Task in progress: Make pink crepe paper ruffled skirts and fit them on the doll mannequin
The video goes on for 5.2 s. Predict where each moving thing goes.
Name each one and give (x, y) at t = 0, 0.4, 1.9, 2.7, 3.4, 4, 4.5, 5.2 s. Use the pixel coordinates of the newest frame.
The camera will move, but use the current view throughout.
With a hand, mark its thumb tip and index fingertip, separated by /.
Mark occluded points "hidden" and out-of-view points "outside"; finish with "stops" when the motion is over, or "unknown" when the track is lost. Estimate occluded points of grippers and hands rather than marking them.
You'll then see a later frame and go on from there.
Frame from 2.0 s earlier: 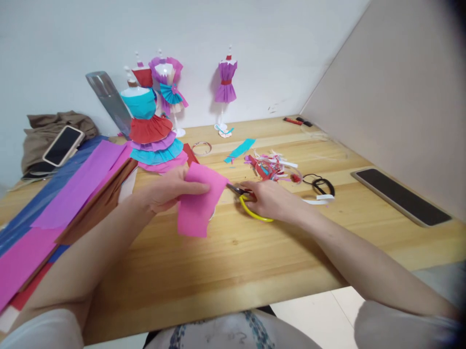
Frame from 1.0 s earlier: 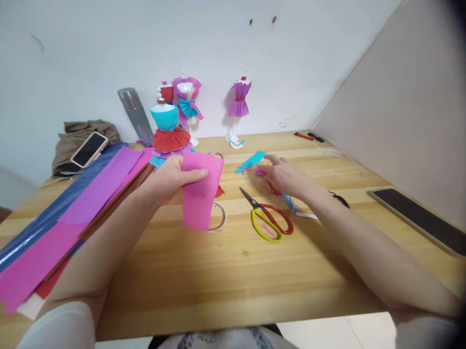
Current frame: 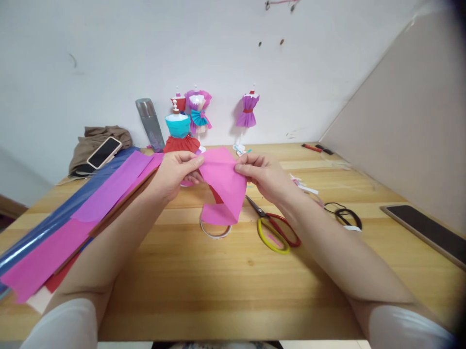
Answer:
pink crepe paper strip: (224, 182) (226, 179) (243, 250) (234, 233) stops
roll of double-sided tape: (216, 225) (216, 225) (219, 175) (226, 172) (230, 164) stops
left hand: (213, 159)/(203, 168) (210, 156)/(201, 166) (214, 186)/(207, 187) (218, 184)/(214, 183) (223, 179)/(215, 194) (230, 185)/(220, 201) (228, 183)/(223, 201) (229, 184)/(226, 201)
right hand: (231, 169)/(237, 171) (238, 165)/(243, 167) (221, 241)/(222, 252) (245, 174)/(241, 173) (249, 170)/(242, 178) (252, 180)/(253, 191) (241, 175)/(237, 177) (240, 175)/(238, 176)

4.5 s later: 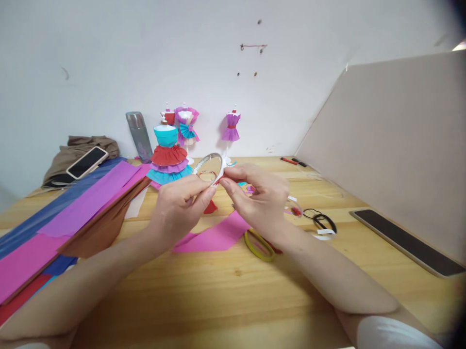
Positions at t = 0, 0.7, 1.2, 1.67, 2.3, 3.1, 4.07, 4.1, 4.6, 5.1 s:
roll of double-sided tape: (209, 171) (212, 171) (210, 170) (218, 171) (213, 179) (204, 159) (205, 172) (202, 166) (154, 106) (165, 108)
short white strip of tape: hidden hidden hidden hidden hidden hidden hidden hidden (198, 170) (191, 193)
left hand: (212, 186)/(207, 204) (213, 188)/(211, 204) (212, 189)/(209, 206) (210, 185)/(213, 193) (208, 189)/(208, 197) (200, 179)/(201, 185) (182, 175)/(180, 183) (177, 171)/(175, 179) (139, 137)/(142, 155) (147, 134)/(148, 159)
right hand: (224, 178)/(220, 179) (223, 179)/(221, 179) (222, 181)/(216, 185) (242, 167)/(230, 166) (236, 192)/(228, 192) (224, 179)/(228, 176) (237, 174)/(244, 178) (237, 175)/(244, 178) (229, 186)/(232, 188) unknown

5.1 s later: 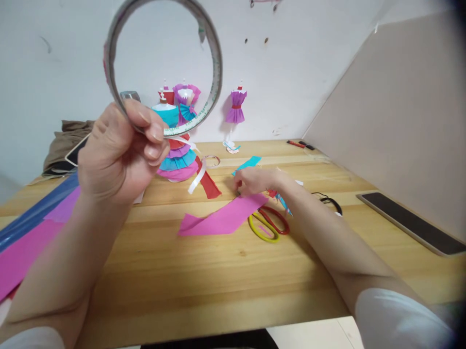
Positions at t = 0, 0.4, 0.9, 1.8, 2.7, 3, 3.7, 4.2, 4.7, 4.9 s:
pink crepe paper strip: (222, 219) (194, 226) stops
scissors with yellow and red handles: (266, 220) (266, 220) (266, 220) (278, 198) (259, 194) (257, 194) (301, 200) (308, 190) (262, 211) (259, 213)
roll of double-sided tape: (163, 62) (190, 82) (207, 104) (221, 139) (229, 148) (231, 154) (227, 138) (230, 141) (230, 148) (232, 158)
short white strip of tape: (198, 174) (198, 178) (206, 182) (232, 183) (238, 192) (240, 195) (265, 188) (271, 181) hidden hidden
left hand: (142, 100)/(146, 136) (142, 114)/(163, 136) (179, 124)/(184, 142) (212, 153)/(210, 160) (221, 159)/(222, 168) (225, 164)/(225, 172) (218, 150)/(218, 161) (219, 157)/(221, 164) (220, 162)/(223, 170) (220, 173)/(220, 181)

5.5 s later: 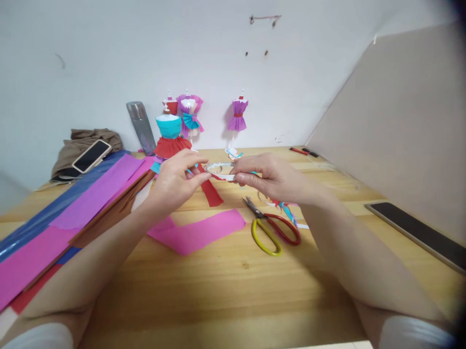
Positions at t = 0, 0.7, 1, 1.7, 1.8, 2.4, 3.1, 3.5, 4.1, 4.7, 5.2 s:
pink crepe paper strip: (198, 234) (198, 234) (198, 234) (198, 234) (198, 234) (221, 221) (233, 212) (229, 197) (212, 187) (224, 202) (228, 192)
roll of double-sided tape: (221, 172) (220, 170) (222, 175) (236, 182) (198, 160) (119, 102) (196, 168) (199, 171) (191, 156) (194, 162) (191, 155)
left hand: (208, 174)/(211, 166) (207, 176)/(205, 184) (208, 179)/(205, 185) (205, 189)/(201, 200) (184, 170)/(184, 185) (99, 119)/(112, 155) (185, 171)/(182, 183) (192, 177)/(190, 190) (188, 169)/(189, 180) (192, 171)/(192, 179) (189, 167)/(192, 172)
right hand: (233, 176)/(235, 188) (232, 173)/(230, 185) (232, 179)/(234, 189) (254, 148)/(207, 160) (232, 164)/(200, 172) (163, 238)/(163, 241) (209, 200)/(214, 204) (211, 181)/(208, 183) (211, 185)/(203, 193) (209, 183)/(213, 191) (218, 172)/(223, 179)

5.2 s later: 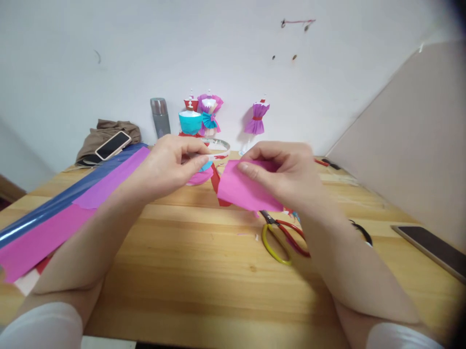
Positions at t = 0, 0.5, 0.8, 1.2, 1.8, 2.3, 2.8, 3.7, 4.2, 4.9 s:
pink crepe paper strip: (245, 190) (259, 197) (247, 193) (246, 196) (245, 193) (239, 193) (240, 190) (243, 190) (244, 189) (235, 186)
roll of double-sided tape: (214, 147) (217, 146) (223, 155) (222, 154) (220, 154) (215, 150) (209, 145) (213, 147) (214, 149) (213, 145)
left hand: (212, 158)/(212, 165) (210, 156)/(212, 165) (218, 166)/(222, 173) (217, 165)/(219, 171) (219, 168)/(224, 174) (212, 166)/(210, 176) (209, 161)/(205, 173) (216, 165)/(209, 179) (220, 170)/(214, 181) (212, 158)/(211, 166)
right hand: (240, 166)/(245, 174) (248, 168)/(254, 174) (234, 173)/(238, 181) (231, 172)/(237, 181) (226, 166)/(246, 182) (227, 169)/(239, 182) (231, 170)/(227, 175) (227, 167)/(232, 174) (223, 163)/(234, 160) (224, 166)/(232, 168)

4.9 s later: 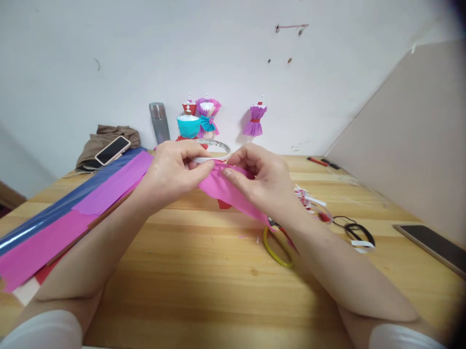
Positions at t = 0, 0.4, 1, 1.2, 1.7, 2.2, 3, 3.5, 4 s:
pink crepe paper strip: (230, 191) (234, 191) (223, 174) (222, 173) (214, 179) (220, 180) (226, 185) (227, 192) (227, 190)
roll of double-sided tape: (210, 149) (208, 148) (212, 157) (216, 160) (212, 153) (201, 148) (204, 156) (208, 162) (207, 156)
left hand: (209, 162)/(209, 170) (208, 161)/(206, 171) (211, 164)/(199, 177) (212, 166)/(193, 177) (206, 161)/(199, 171) (197, 157)/(191, 165) (201, 164)/(194, 171) (206, 170)/(203, 178) (207, 168)/(206, 172)
right hand: (222, 170)/(229, 171) (229, 177)/(229, 181) (206, 189)/(205, 181) (214, 182)/(213, 197) (258, 142)/(245, 151) (246, 143)/(239, 171) (253, 138)/(241, 170) (218, 177)/(229, 179) (225, 175)/(229, 182)

